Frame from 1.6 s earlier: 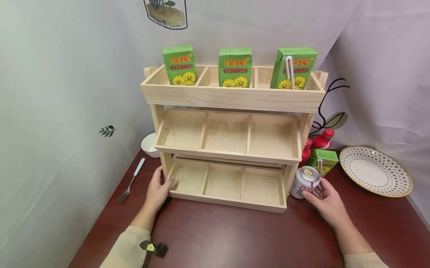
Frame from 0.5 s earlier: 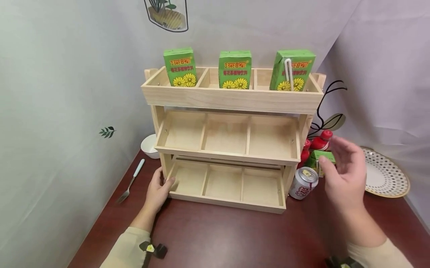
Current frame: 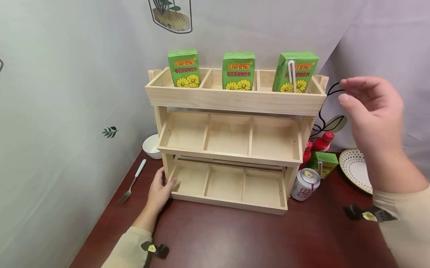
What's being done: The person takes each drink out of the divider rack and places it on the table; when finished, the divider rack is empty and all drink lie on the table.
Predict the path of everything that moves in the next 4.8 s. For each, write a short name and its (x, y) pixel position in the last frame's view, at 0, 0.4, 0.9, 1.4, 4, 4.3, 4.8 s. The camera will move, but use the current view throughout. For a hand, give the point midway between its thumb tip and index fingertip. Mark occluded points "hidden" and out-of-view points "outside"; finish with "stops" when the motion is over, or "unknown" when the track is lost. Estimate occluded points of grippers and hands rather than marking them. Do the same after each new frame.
green chrysanthemum tea carton: (295, 74) (295, 74) (295, 74) (296, 73) (376, 165) (365, 176) (346, 190)
right hand: (349, 90) (338, 70) (307, 60) (304, 60) (398, 157) (385, 169) (362, 185)

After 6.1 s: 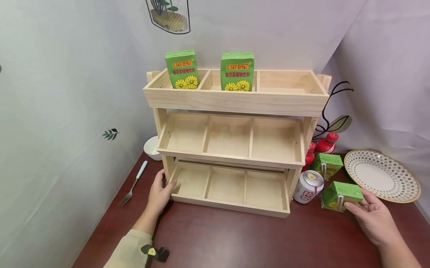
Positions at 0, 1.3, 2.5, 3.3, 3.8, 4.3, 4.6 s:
right hand: (352, 197) (346, 197) (378, 171) (365, 112) (335, 84) (282, 78) (262, 82)

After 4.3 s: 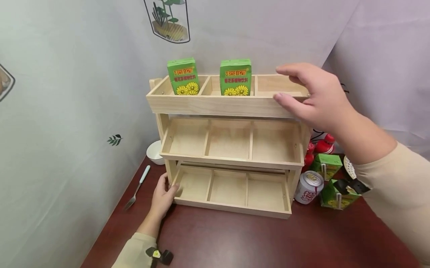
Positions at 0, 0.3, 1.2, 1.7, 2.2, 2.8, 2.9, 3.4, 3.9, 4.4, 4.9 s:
green chrysanthemum tea carton: (236, 79) (236, 79) (237, 78) (236, 78) (241, 72) (266, 62) (272, 66) (300, 105) (334, 137) (366, 168) (397, 184)
right hand: (278, 83) (259, 87) (235, 64) (240, 65) (247, 58) (281, 49) (288, 52) (320, 92) (356, 132) (391, 164) (426, 181)

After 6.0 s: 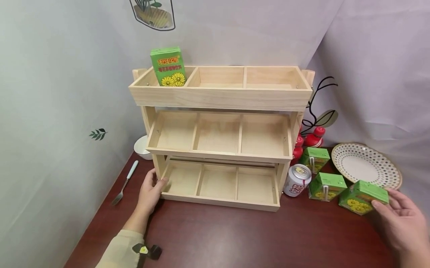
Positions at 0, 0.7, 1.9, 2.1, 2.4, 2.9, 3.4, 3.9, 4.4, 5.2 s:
right hand: (384, 199) (379, 199) (383, 175) (376, 168) (367, 156) (359, 119) (330, 89) (281, 68) (232, 76) (195, 62)

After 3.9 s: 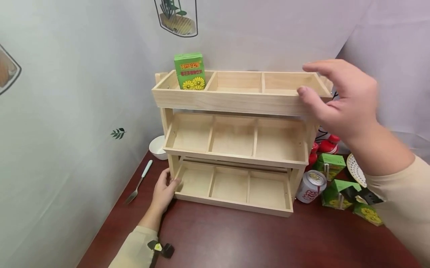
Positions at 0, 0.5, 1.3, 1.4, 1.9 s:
right hand: (304, 75) (253, 81) (217, 67) (213, 66) unknown

